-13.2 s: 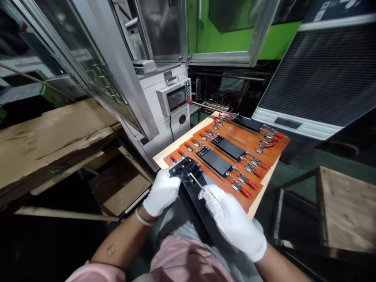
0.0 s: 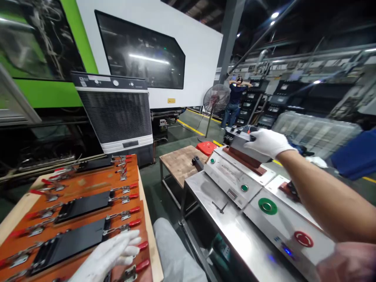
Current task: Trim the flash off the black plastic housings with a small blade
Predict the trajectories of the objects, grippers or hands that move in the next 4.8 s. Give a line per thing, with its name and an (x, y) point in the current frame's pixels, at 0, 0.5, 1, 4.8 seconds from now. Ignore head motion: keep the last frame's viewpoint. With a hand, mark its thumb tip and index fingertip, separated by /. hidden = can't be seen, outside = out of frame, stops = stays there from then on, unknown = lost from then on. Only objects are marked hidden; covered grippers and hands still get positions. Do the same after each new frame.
flat black plastic housing: (250, 146) (249, 150) (247, 156) (247, 156)
right hand: (242, 145)/(248, 142) (245, 144)/(245, 138) (242, 179)/(240, 182) (206, 196)/(205, 196)

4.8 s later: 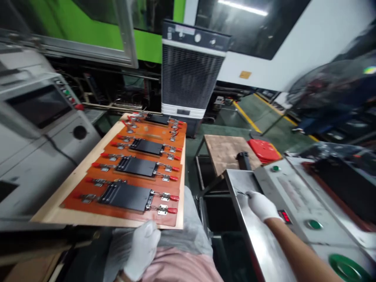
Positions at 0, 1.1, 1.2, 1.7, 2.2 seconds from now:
left hand: (156, 228)/(157, 240) (167, 201)/(166, 205) stops
right hand: (248, 196)/(247, 195) (177, 206)/(177, 224) (177, 207)/(176, 225) (179, 205)/(175, 223) (179, 206)/(174, 222)

